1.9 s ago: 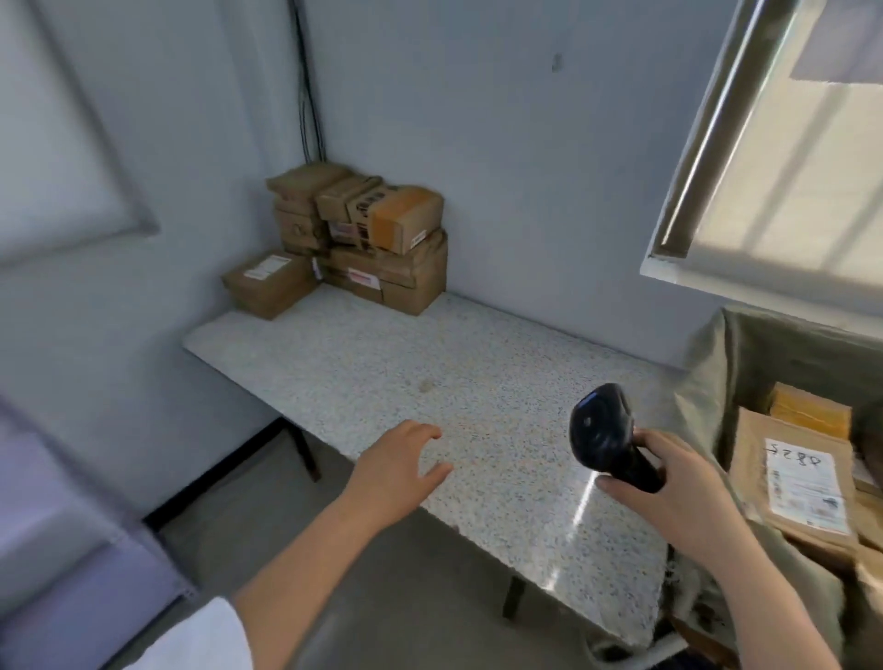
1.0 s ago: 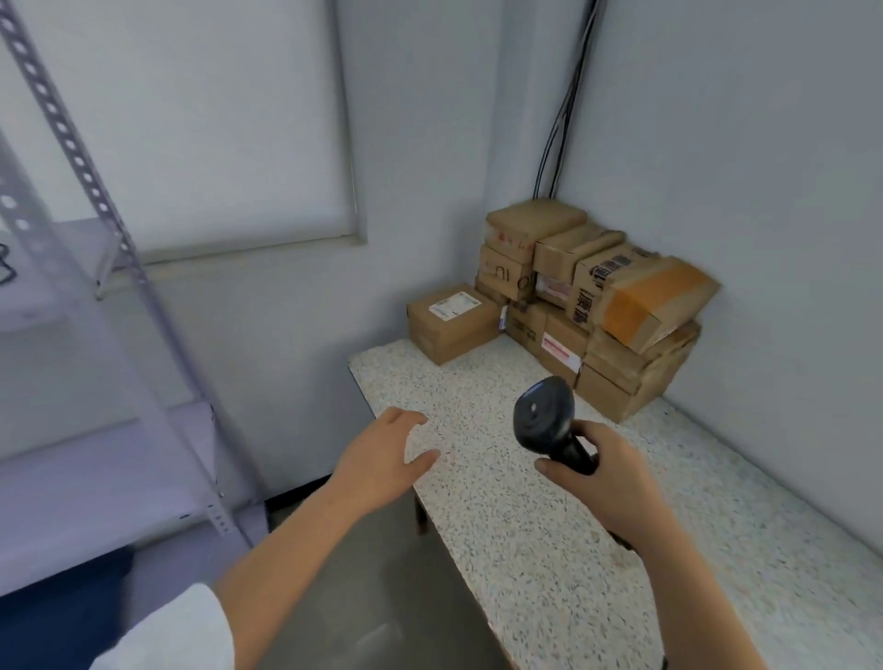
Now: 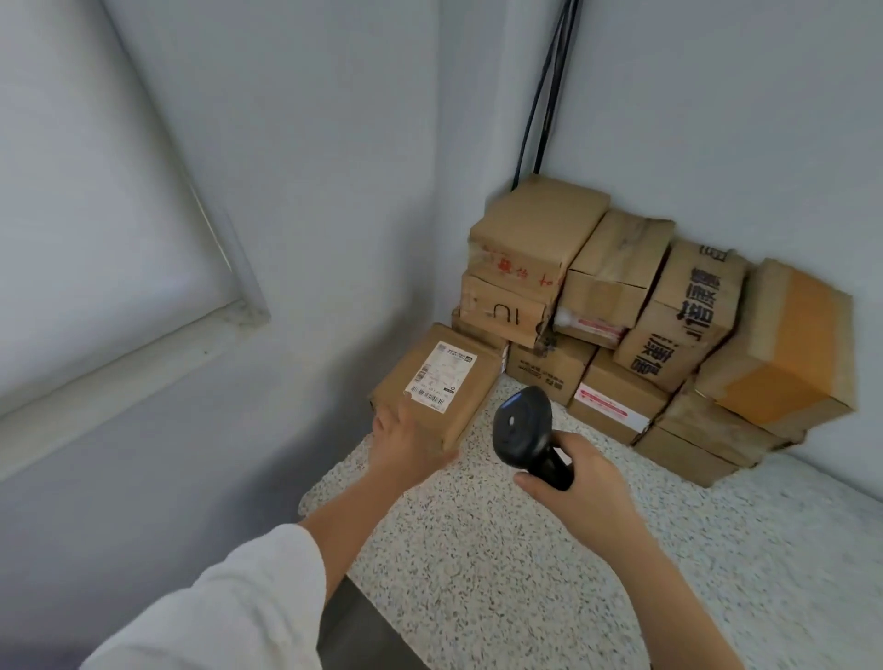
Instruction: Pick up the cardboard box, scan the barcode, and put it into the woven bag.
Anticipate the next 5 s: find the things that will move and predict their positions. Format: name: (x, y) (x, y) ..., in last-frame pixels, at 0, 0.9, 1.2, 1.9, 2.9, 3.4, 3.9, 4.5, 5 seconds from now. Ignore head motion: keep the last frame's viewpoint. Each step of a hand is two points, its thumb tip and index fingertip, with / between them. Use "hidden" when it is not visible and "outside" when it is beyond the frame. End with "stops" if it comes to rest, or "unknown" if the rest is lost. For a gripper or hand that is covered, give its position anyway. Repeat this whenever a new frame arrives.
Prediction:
black handheld barcode scanner: (531, 437) (546, 424) (581, 499) outside outside outside outside outside (813, 669)
flat cardboard box with white label: (437, 387) (454, 415) (479, 453) (579, 542) (600, 558) (597, 557) (598, 556) (608, 564) (613, 572)
left hand: (464, 449)/(398, 387) (470, 465)/(417, 394) (500, 526)/(442, 446) outside/(584, 581) (551, 625)/(613, 599) (553, 626)/(611, 598) (578, 650)/(609, 590) (560, 593)/(608, 502) (544, 529)/(651, 518)
right hand: (512, 470)/(528, 436) (527, 453)/(546, 429) (558, 532)/(581, 499) outside outside outside outside outside outside

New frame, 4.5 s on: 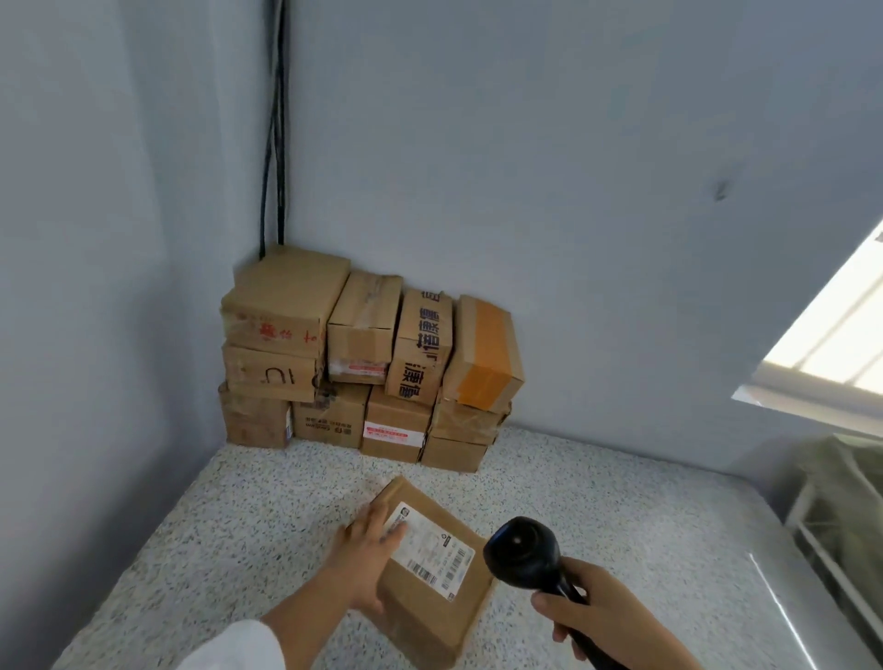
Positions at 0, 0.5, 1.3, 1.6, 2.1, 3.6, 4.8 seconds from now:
black handheld barcode scanner: (535, 565) (528, 546) (573, 563) (709, 566) outside outside outside
flat cardboard box with white label: (421, 569) (412, 558) (418, 541) (518, 498) outside outside outside
left hand: (385, 616)/(405, 513) (359, 566)/(438, 510) (392, 586)/(441, 495) (500, 572)/(498, 446) outside/(826, 327) outside outside
right hand: (527, 601)/(529, 590) (521, 580)/(521, 571) (557, 597)/(558, 577) (673, 609)/(682, 578) outside outside outside

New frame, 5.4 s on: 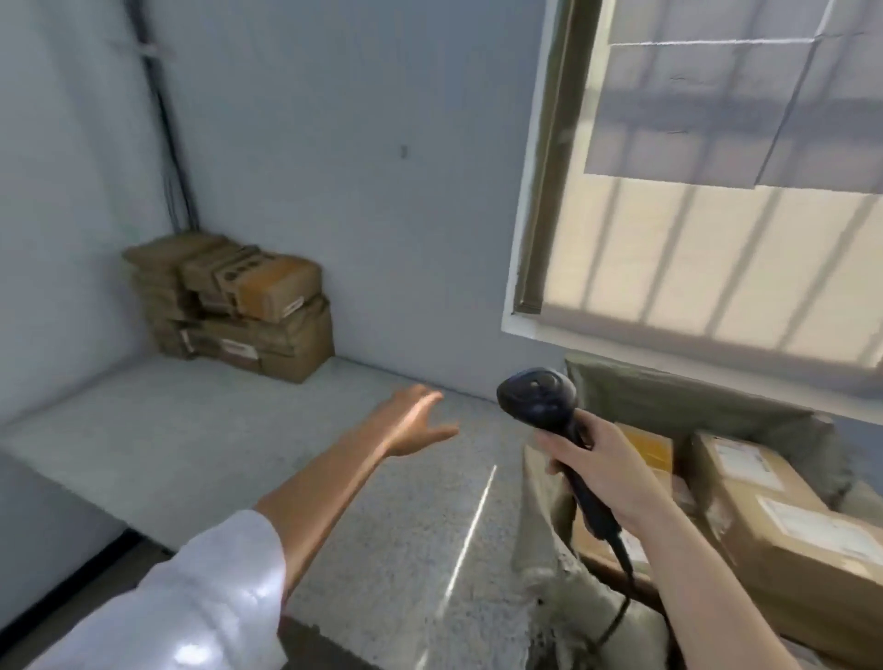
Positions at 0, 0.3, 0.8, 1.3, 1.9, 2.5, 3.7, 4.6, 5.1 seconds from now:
black handheld barcode scanner: (549, 413) (363, 405) (224, 377) (235, 313) (268, 275) (274, 281) (270, 359) (267, 389) (258, 390)
cardboard box with orange tape: (277, 287) (277, 287) (277, 287) (277, 287) (282, 276) (283, 282) (284, 434) (277, 411) (283, 407)
left hand: (457, 425)/(438, 390) (298, 429)/(289, 393) (125, 415)/(130, 385) (192, 331)/(183, 305) (284, 298)/(255, 265) (276, 301)/(247, 280) (243, 418)/(233, 426) (232, 410)/(242, 392) (251, 434)/(248, 406)
right hand: (535, 434)/(537, 428) (343, 434)/(358, 415) (198, 395)/(231, 379) (215, 323)/(237, 320) (251, 283)/(265, 282) (258, 289)/(269, 290) (252, 372)/(266, 370) (251, 402)/(260, 402) (246, 401)/(251, 404)

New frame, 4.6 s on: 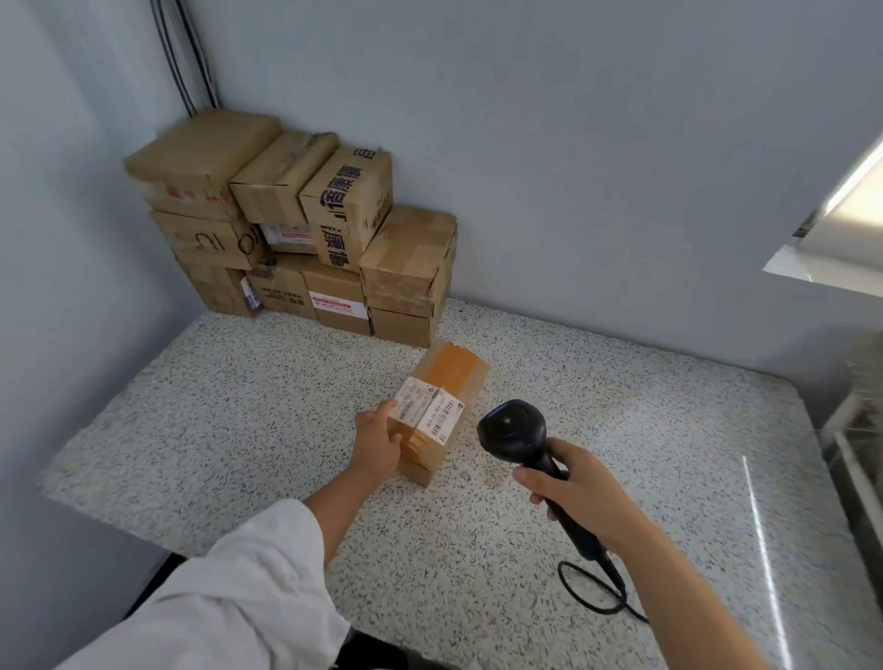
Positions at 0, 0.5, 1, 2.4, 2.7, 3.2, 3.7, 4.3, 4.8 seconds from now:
black handheld barcode scanner: (524, 443) (500, 441) (492, 435) (564, 425) (665, 422) outside hidden hidden hidden
cardboard box with orange tape: (436, 410) (444, 404) (446, 404) (478, 376) (550, 361) (780, 456) outside outside outside
left hand: (394, 431)/(393, 396) (435, 464)/(408, 416) (427, 463)/(410, 413) (467, 429)/(425, 374) (530, 420)/(501, 349) (761, 549)/(751, 419) outside outside outside
right hand: (511, 473)/(517, 466) (490, 466)/(501, 471) (485, 458)/(492, 462) (549, 454)/(561, 441) (639, 452)/(653, 431) outside unknown

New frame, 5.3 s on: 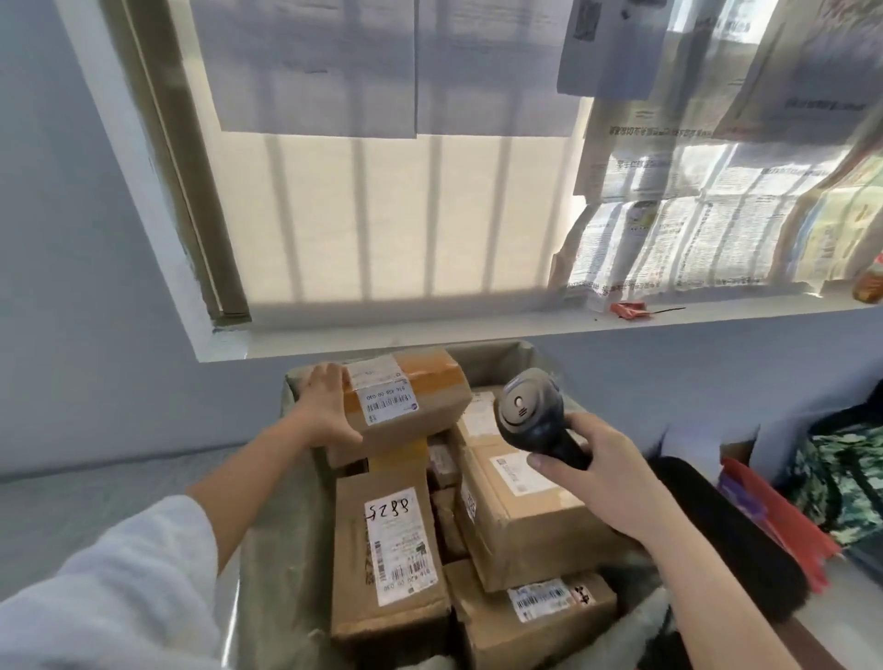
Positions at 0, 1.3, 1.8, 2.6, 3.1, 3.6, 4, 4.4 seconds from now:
black handheld barcode scanner: (538, 421) (469, 415) (306, 553) outside outside outside outside outside
cardboard box with orange tape: (395, 401) (392, 401) (386, 382) (386, 382) hidden hidden hidden hidden
left hand: (364, 431)/(346, 377) (340, 437)/(324, 400) (206, 641)/(195, 596) outside outside outside outside outside
right hand: (523, 452)/(531, 413) (459, 443)/(463, 415) (302, 614)/(307, 556) outside outside outside outside outside

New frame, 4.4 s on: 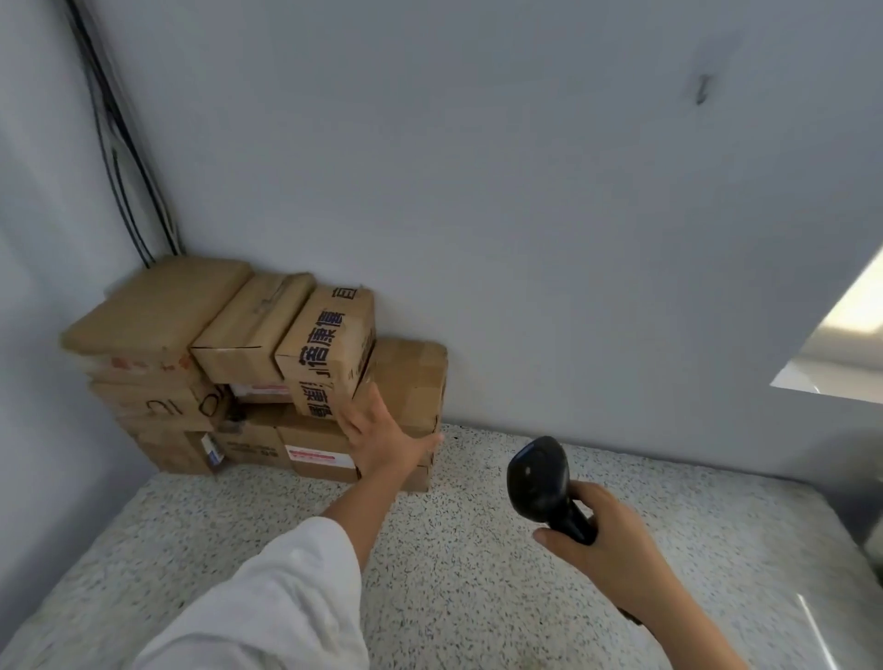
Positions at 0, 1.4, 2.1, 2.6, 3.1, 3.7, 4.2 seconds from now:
black handheld barcode scanner: (546, 490) outside outside outside outside outside outside
worn taped cardboard box with handwritten label: (406, 391) (473, 595) (478, 647) (492, 646) (447, 621) (438, 613) (440, 611)
left hand: (444, 435)/(367, 379) outside/(426, 625) outside outside/(468, 641) outside/(394, 625) outside/(388, 628) outside/(401, 634)
right hand: (528, 529)/(543, 492) outside/(630, 662) outside outside outside outside outside

